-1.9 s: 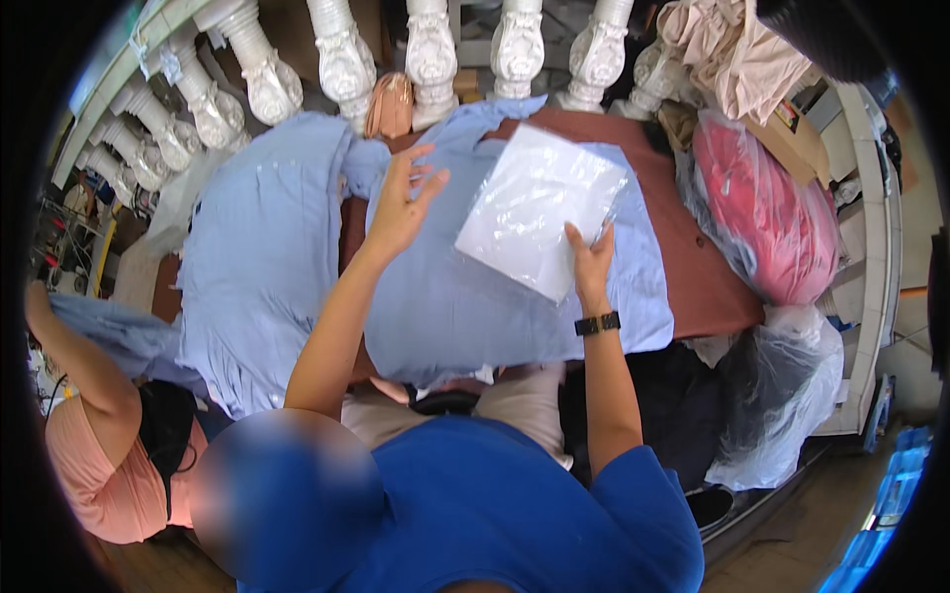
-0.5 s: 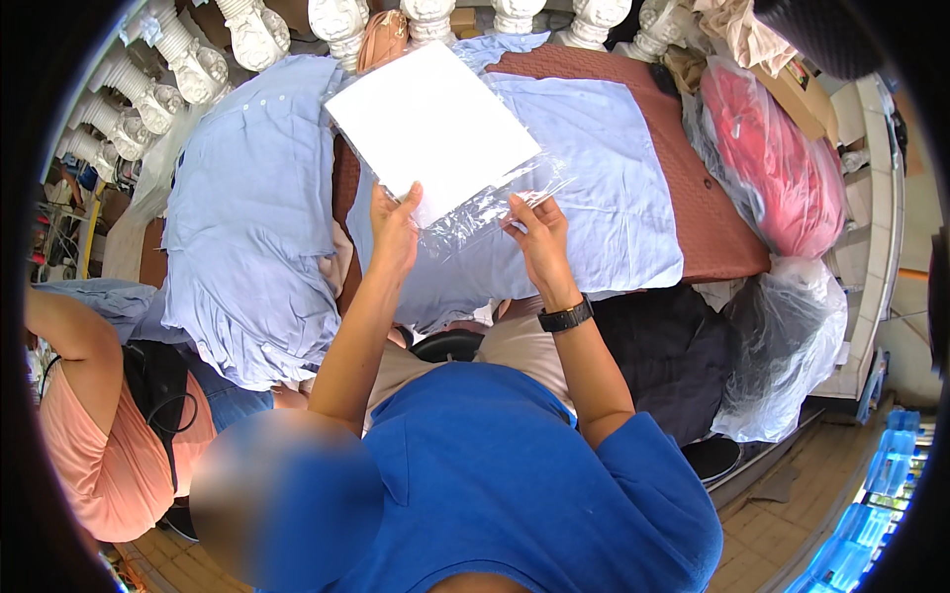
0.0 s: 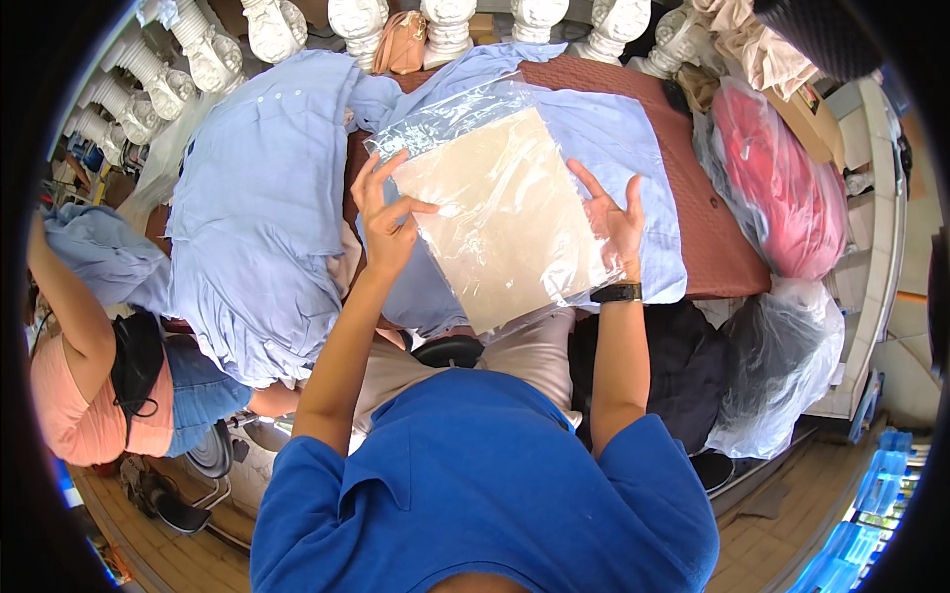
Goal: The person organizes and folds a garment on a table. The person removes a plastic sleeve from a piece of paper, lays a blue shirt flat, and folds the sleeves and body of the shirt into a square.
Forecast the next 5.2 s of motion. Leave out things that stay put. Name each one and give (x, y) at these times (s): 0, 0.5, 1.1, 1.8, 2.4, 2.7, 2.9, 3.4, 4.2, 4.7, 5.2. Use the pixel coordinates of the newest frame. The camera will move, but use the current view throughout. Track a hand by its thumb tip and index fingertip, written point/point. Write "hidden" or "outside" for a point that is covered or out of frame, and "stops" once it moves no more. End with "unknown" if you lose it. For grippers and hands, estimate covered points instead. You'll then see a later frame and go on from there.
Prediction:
white cardboard sheet: (497, 216) (504, 217) (528, 248) (510, 265) (511, 268) (505, 266) (469, 206) (471, 140) (483, 173) (481, 170) (453, 169)
clear plastic sleeve: (490, 203) (486, 195) (502, 243) (485, 257) (486, 260) (482, 259) (465, 189) (463, 157) (468, 190) (466, 189) (443, 188)
left hand: (409, 210)/(431, 206) (369, 181)/(371, 155) (443, 179)/(452, 156) (439, 180)/(442, 169) (441, 175)/(440, 174) (443, 183)/(433, 180) (431, 134)/(422, 138) (431, 218)/(426, 224) (465, 255)/(471, 245) (455, 256)/(456, 253) (431, 266)/(432, 264)
right hand: (626, 180)/(566, 165) (557, 180)/(554, 161) (526, 186)/(518, 179) (459, 179)/(458, 180) (456, 178)/(457, 182) (459, 176)/(459, 174) (481, 112)/(476, 106) (489, 203)/(488, 205) (484, 245)/(479, 247) (484, 240)/(482, 243) (471, 235)/(473, 237)

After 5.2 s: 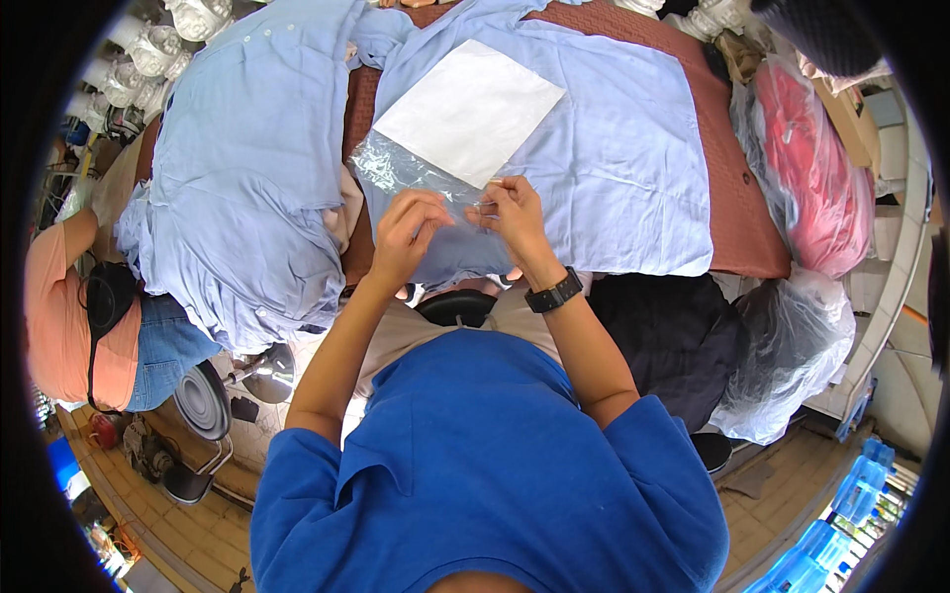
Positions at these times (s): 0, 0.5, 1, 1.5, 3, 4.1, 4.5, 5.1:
white cardboard sheet: (471, 111) (467, 113) (470, 113) (472, 118) (483, 114) (518, 124) (516, 128) (512, 140)
clear plastic sleeve: (457, 132) (455, 134) (457, 134) (459, 144) (461, 143) (481, 143) (483, 148) (479, 152)
left hand: (441, 220)/(443, 218) (438, 180)/(421, 195) (437, 181)/(430, 203) (415, 203)/(411, 213) (384, 204)/(381, 212) (362, 167)/(355, 167) (427, 176)/(428, 162) (446, 153)/(443, 151)
right hand: (487, 185)/(489, 186) (459, 201)/(469, 200) (457, 194)/(472, 196) (493, 191)/(521, 173) (429, 180)/(423, 153) (459, 168)/(462, 148) (456, 151)/(461, 141) (589, 109)/(592, 113)

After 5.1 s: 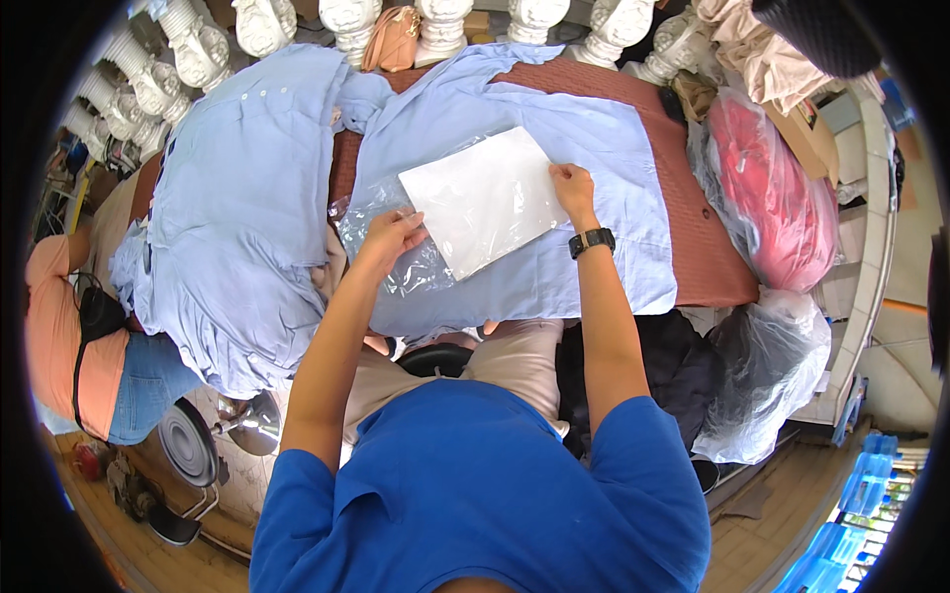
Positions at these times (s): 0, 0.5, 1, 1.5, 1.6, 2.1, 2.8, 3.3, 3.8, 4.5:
white cardboard sheet: (482, 200) (493, 202) (458, 165) (434, 187) (436, 192) (433, 198) (449, 188) (450, 191) (440, 194) (449, 193)
clear plastic sleeve: (453, 212) (507, 199) (659, 196) (668, 195) (670, 194) (688, 222) (693, 213) stops
light blue shirt: (542, 259) (542, 259) (542, 259) (542, 259) (542, 259) (542, 259) (542, 259) (541, 161) (528, 151) (532, 162)
left hand: (422, 214)/(420, 213) (427, 191)/(427, 182) (379, 172)/(377, 164) (361, 194)/(360, 187) (363, 197)/(362, 190) (375, 197)/(374, 190) (383, 170)/(371, 157) (385, 120)/(381, 111) (372, 95)/(359, 81) (372, 113)/(360, 112)
right hand: (553, 166)/(556, 169) (609, 182)/(606, 184) (709, 253)/(707, 253) (692, 257)/(687, 250) (688, 248)/(686, 242) (716, 281)/(725, 291) (477, 208)/(484, 180) (500, 187)/(512, 168) stops

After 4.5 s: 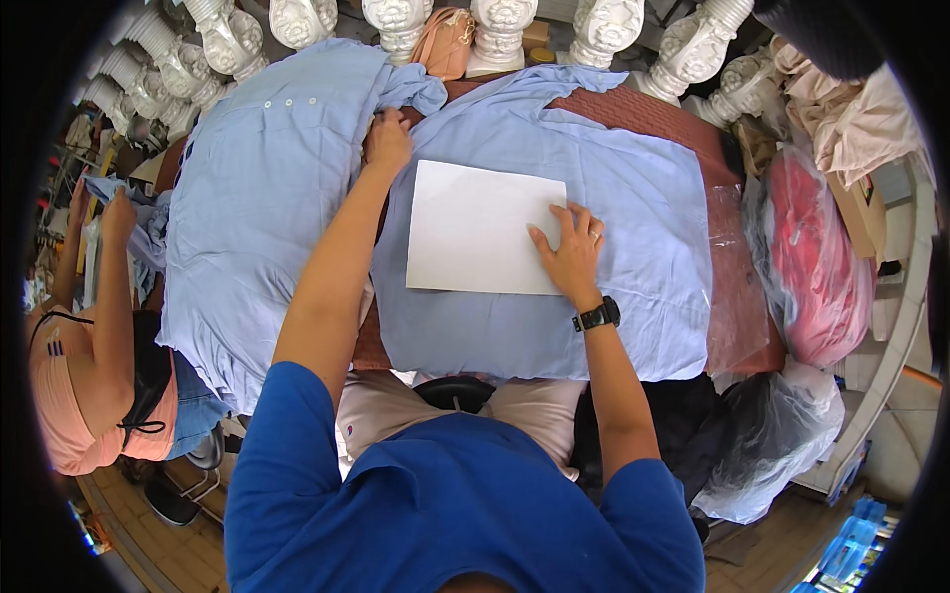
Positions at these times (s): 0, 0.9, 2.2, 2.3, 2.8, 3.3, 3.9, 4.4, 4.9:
white cardboard sheet: (485, 228) (476, 226) (460, 210) stops
light blue shirt: (579, 205) (580, 203) (542, 274) (529, 278) (553, 248) (552, 239) (538, 249) (522, 283) (511, 366)
left hand: (407, 124)/(394, 121) (394, 125)/(387, 114) (375, 243)/(371, 221) (369, 252)/(367, 233) (373, 240)/(369, 220) (387, 161)/(394, 138) (368, 227)/(370, 201) (364, 241)/(363, 230) (385, 266)/(395, 247)
right hand: (534, 231)/(554, 208) (523, 223)/(545, 196) (518, 191)/(529, 167) (489, 189)/(495, 163) (422, 192)/(422, 166) (421, 191)/(423, 164) (422, 203)/(424, 170) (431, 250)/(434, 212) (433, 248)/(435, 212)

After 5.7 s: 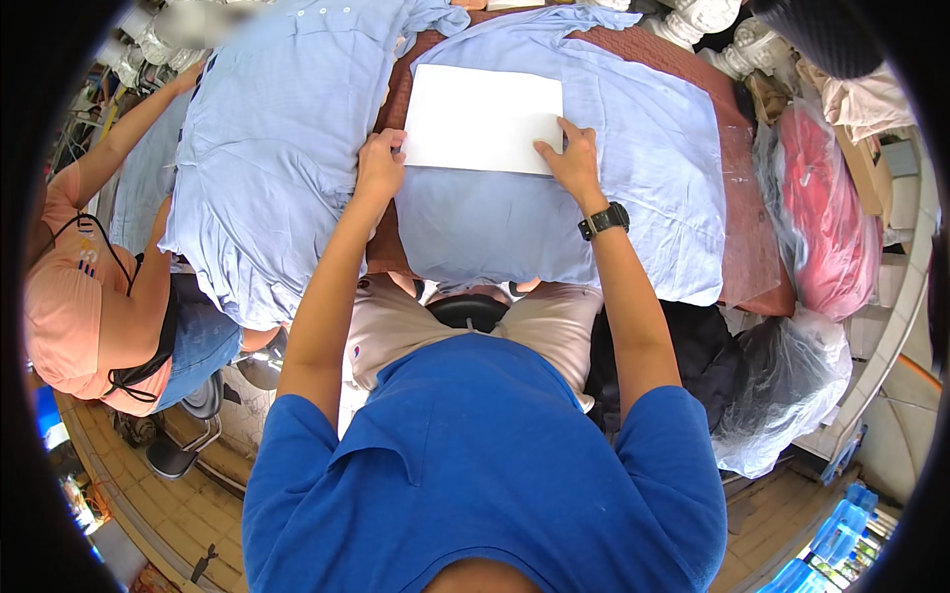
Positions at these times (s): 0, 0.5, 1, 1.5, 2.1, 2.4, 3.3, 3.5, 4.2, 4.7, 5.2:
light blue shirt: (564, 185) (564, 185) (564, 185) (564, 185) (564, 185) (564, 185) (575, 135) (575, 137) (579, 165) stops
left hand: (402, 153)/(403, 134) (413, 164)/(412, 143) (444, 165)/(466, 151) (452, 162)/(479, 145) (455, 145)/(473, 125) (420, 89)/(423, 72) (417, 62)/(423, 62) (425, 66)/(423, 61) (459, 161)/(486, 115) (477, 159)/(506, 123) (480, 173)/(496, 127)
right hand: (537, 144)/(562, 119) (536, 148)/(556, 123) (507, 239)/(523, 230) (520, 183)/(523, 159) (503, 147)/(505, 124) (500, 123)/(517, 94) (488, 121)/(504, 94) (488, 120)/(504, 93) (503, 120)/(524, 95) (487, 286)/(500, 275) (487, 319)/(502, 301)

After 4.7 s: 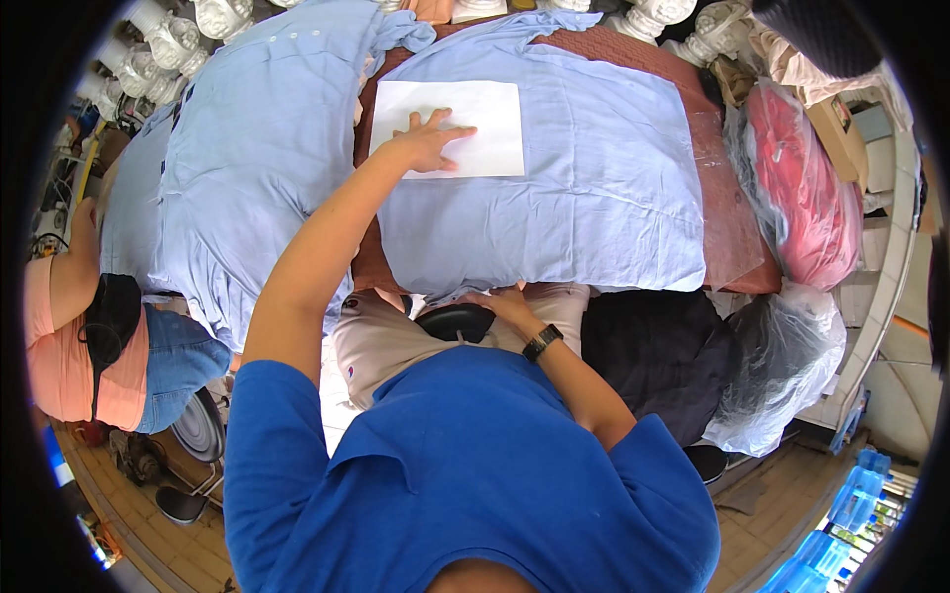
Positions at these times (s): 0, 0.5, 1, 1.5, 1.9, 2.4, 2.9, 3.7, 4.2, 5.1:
light blue shirt: (537, 170) (537, 170) (537, 170) (537, 170) (538, 170) (529, 173) (527, 130) (550, 130) stops
left hand: (446, 173)/(471, 134) (450, 186)/(462, 140) (450, 180)/(459, 131) (450, 185)/(459, 138) (451, 184)/(460, 137) (436, 161)/(454, 140) (416, 105)/(407, 123) (415, 132)/(409, 120) (410, 127)/(402, 114) (402, 132)/(396, 117)
right hand: (470, 296)/(482, 284) (473, 327)/(486, 308) (504, 157)/(516, 138) (513, 166)/(525, 149) (470, 309)/(484, 293) (465, 273)/(461, 265) (511, 85)/(519, 91) (661, 248)/(666, 236) (699, 171)/(705, 164) (747, 186)/(755, 181)

